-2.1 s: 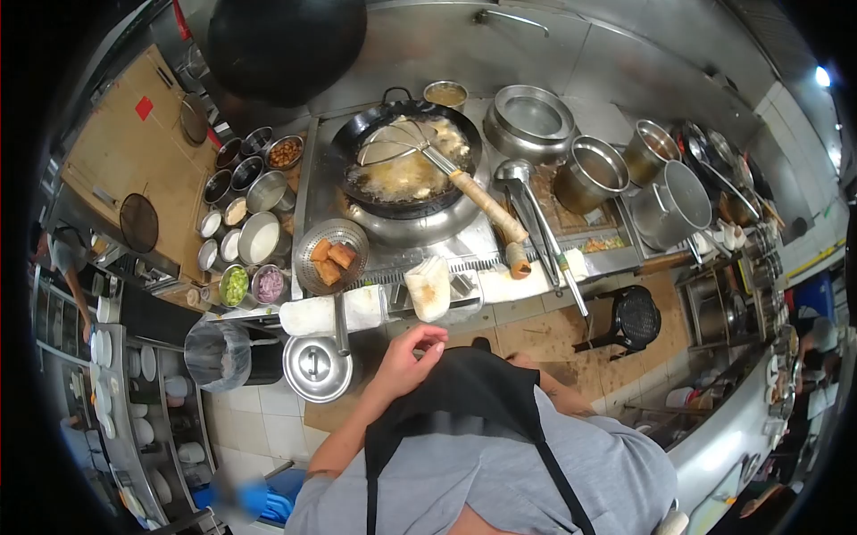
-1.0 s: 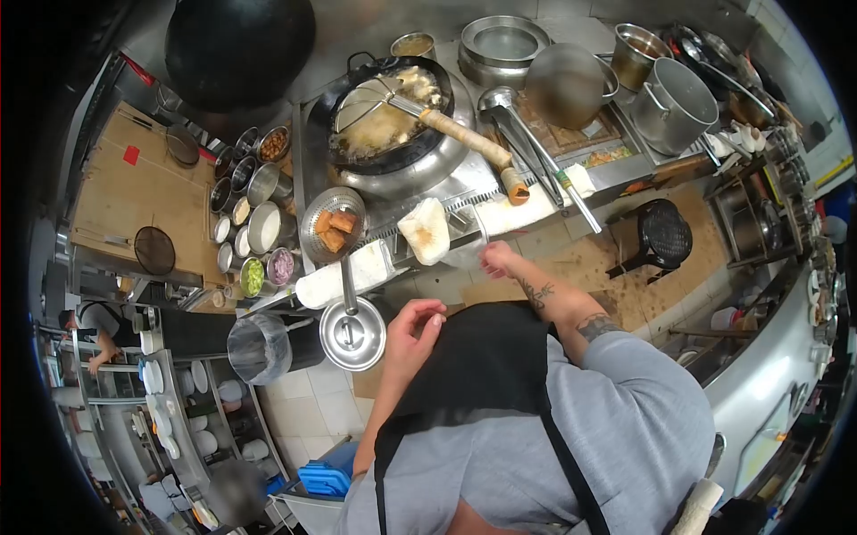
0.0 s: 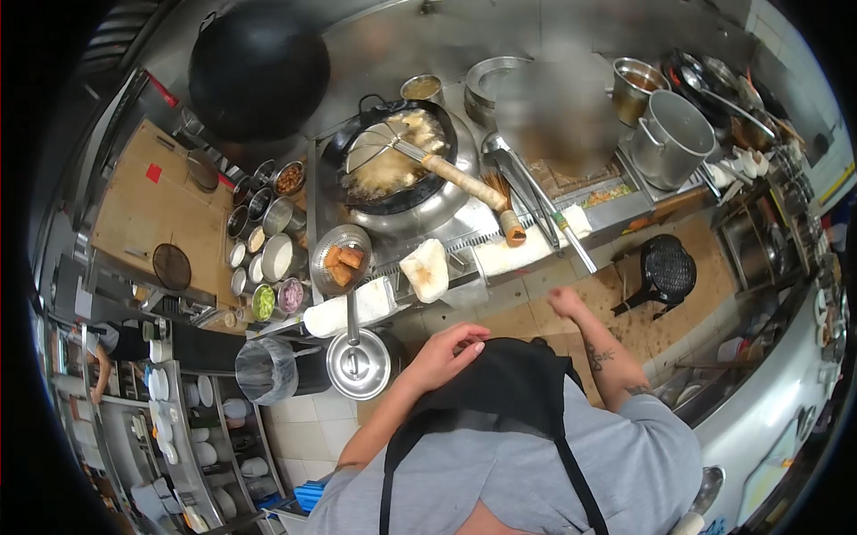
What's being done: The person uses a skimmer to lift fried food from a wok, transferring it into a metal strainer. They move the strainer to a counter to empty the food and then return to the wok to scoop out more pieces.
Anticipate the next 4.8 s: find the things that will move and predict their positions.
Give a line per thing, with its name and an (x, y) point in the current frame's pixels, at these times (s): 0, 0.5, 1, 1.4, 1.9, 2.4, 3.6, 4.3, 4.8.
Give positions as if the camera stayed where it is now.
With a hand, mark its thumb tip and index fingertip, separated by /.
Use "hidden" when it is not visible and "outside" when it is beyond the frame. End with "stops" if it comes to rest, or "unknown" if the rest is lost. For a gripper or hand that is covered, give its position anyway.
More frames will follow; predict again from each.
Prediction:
wire skimmer with wooden handle: (407, 150) (406, 148) (394, 129) (395, 135) (398, 160) (402, 131) (404, 152) (431, 125) (431, 140)
perforated metal strainer: (343, 262) (343, 262) (343, 262) (343, 262) (343, 262) (343, 262) (341, 262) (313, 203) (356, 137)
golden fried food pieces: (343, 263) (343, 263) (343, 263) (343, 263) (343, 263) (343, 263) (343, 263) (313, 205) (387, 138)
left hand: (481, 347)/(485, 334) (431, 355)/(434, 340) (399, 354)/(402, 340) (393, 353)/(397, 340) (414, 341)/(417, 328) (430, 344)/(433, 329) (355, 310)/(361, 314) (323, 289)/(325, 287) (373, 182)/(374, 182)
right hand: (548, 299)/(550, 297) (480, 200)/(469, 169) (438, 176)/(437, 168) (436, 193)/(436, 183) (433, 198)/(434, 194) (457, 191)/(450, 166) (467, 228)/(458, 197) (462, 194)/(463, 169) (452, 201)/(452, 182)

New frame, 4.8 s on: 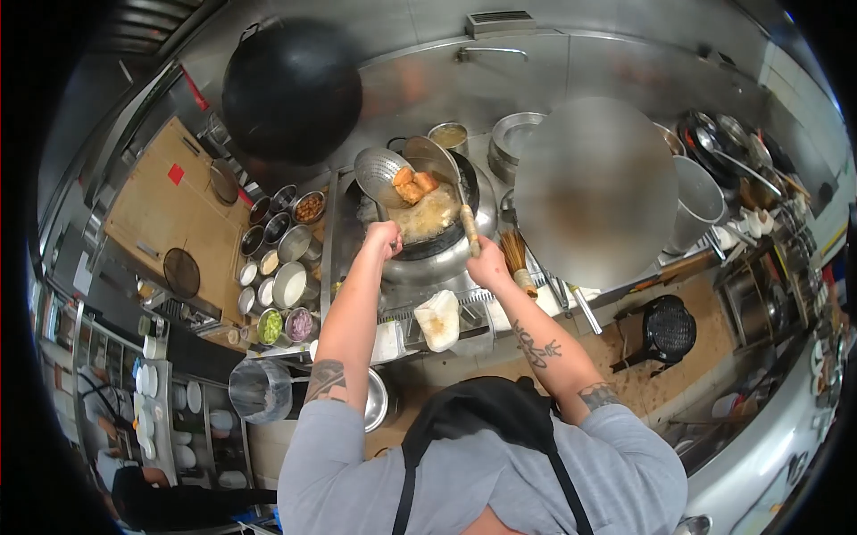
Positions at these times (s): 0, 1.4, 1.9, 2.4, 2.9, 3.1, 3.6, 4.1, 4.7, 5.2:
wire skimmer with wooden handle: (458, 195) (461, 172) (445, 183) (434, 203) stops
perforated metal strainer: (383, 179) (332, 287) (350, 295) stops
left hand: (398, 229)/(398, 229) (348, 346)/(346, 348) (366, 357)/(367, 358) (423, 360)/(427, 350) (477, 391)/(482, 384) (506, 405)/(512, 399) (542, 426)/(545, 421) (569, 445)/(577, 433) (523, 470)/(538, 470) (489, 456)/(505, 462)
right hand: (473, 259)/(475, 239) (484, 247)/(486, 218) (484, 255)/(476, 222) (505, 314)/(512, 286) (553, 488)/(554, 491) (570, 464)/(569, 464) (603, 453)/(602, 451) (574, 452)/(572, 450) (546, 486)/(547, 486) (549, 490)/(551, 488)

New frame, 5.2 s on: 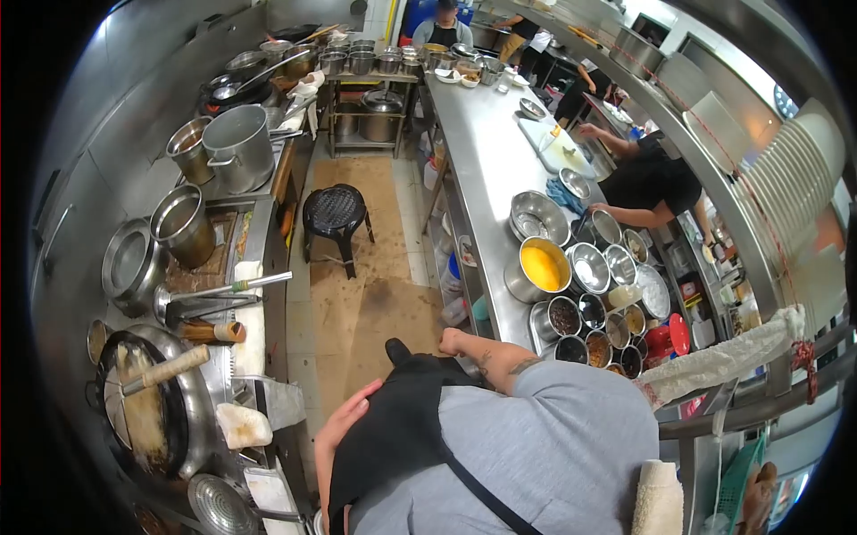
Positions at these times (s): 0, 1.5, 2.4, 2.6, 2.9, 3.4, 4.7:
left hand: (366, 402)/(380, 387) (348, 369)/(345, 358) (355, 301)/(359, 296) (357, 289)/(366, 289) (370, 290)/(376, 294) (394, 268)/(400, 272) (401, 294)/(405, 301)
right hand: (442, 349)/(442, 347) (360, 324)/(357, 323) (403, 296)/(403, 297) (421, 316)/(422, 318) (435, 327)/(437, 331) (437, 313)/(439, 318) (440, 328)/(439, 332)

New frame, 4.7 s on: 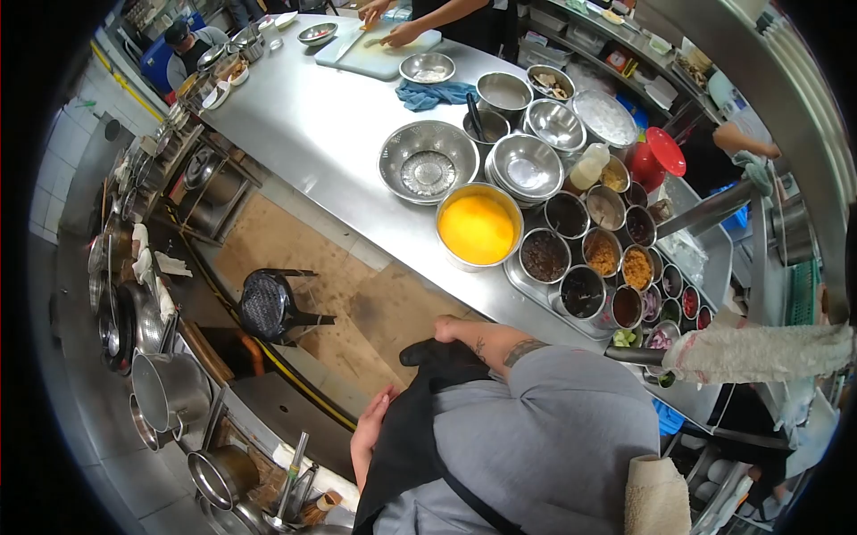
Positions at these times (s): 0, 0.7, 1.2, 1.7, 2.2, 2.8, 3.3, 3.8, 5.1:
left hand: (386, 401)/(393, 391) (375, 412)/(381, 410) (378, 418)/(386, 421) (388, 409)/(397, 415) (373, 404)/(383, 415) (378, 452)/(387, 453) (409, 456)/(415, 450) (436, 436)/(434, 434) (404, 456)/(407, 454)
right hand: (438, 336)/(440, 334) (419, 318)/(421, 317) (420, 332)/(423, 328) (403, 378)/(403, 372) (404, 387)/(405, 380) (414, 355)/(425, 346) (394, 366)/(393, 364) (397, 408)/(393, 404) (428, 436)/(425, 432)

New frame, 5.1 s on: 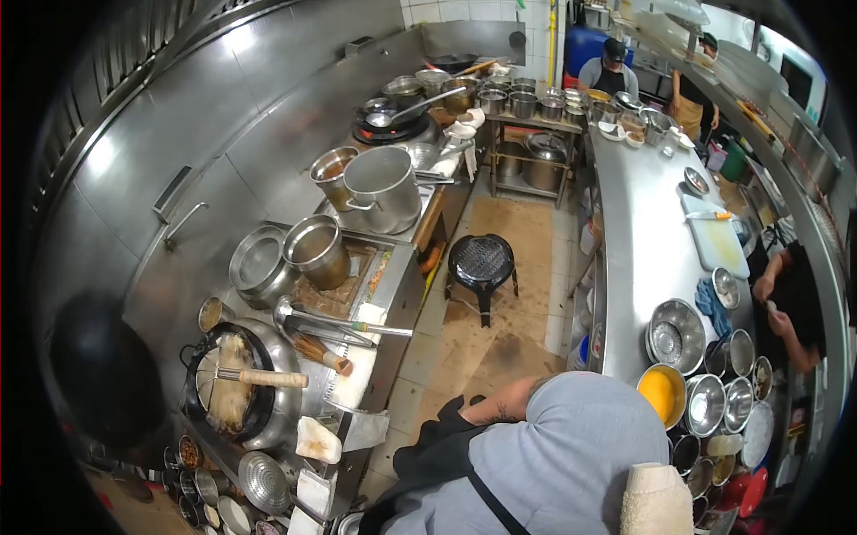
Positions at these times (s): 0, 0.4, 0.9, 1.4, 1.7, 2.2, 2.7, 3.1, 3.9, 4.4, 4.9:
wire skimmer with wooden handle: (230, 374) (230, 374) (230, 374) (230, 374) (230, 374) (230, 374) (230, 374) (230, 374) (211, 346) (225, 358) (239, 368)
left hand: (415, 427)/(414, 429) (414, 423)/(413, 425) (408, 436)/(404, 438) (409, 452)/(407, 453) (397, 469)/(405, 467) (393, 486)/(397, 485) (393, 502)/(398, 500) (410, 530)/(417, 527) (394, 534)/(400, 532) outside (326, 529)/(329, 524)
right hand: (448, 443)/(447, 439) (463, 428)/(462, 423) (461, 437)/(460, 433) (457, 438)/(457, 433) (451, 440)/(450, 436) (452, 436)/(451, 432) (452, 431)/(451, 427) (450, 398)/(448, 393) (270, 374)/(255, 354) (261, 389)/(255, 380) (260, 380)/(261, 379)

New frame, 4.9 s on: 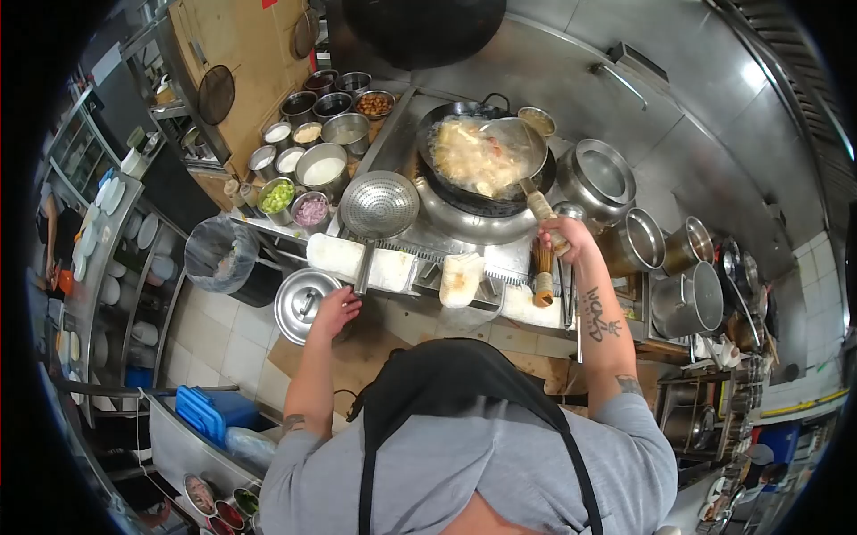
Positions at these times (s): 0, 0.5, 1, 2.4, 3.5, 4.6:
wire skimmer with wooden handle: (526, 182) (551, 160) (538, 163) (560, 139) (543, 172) (547, 155)
perforated metal strainer: (379, 206) (380, 207) (381, 206) (468, 139) (435, 138) (479, 147)
golden fried food pieces: hidden hidden hidden (538, 121) (450, 150) (499, 162)
left hand: (345, 288)/(351, 289) (376, 259)/(377, 267) (377, 280)/(370, 280) (474, 194)/(471, 195) (434, 188)/(433, 190) (493, 197)/(493, 199)
right hand: (542, 225)/(541, 224) (562, 233)/(567, 211) (554, 248)/(563, 219) (560, 227)/(565, 203) (547, 229)/(546, 223) (548, 237)/(559, 216)

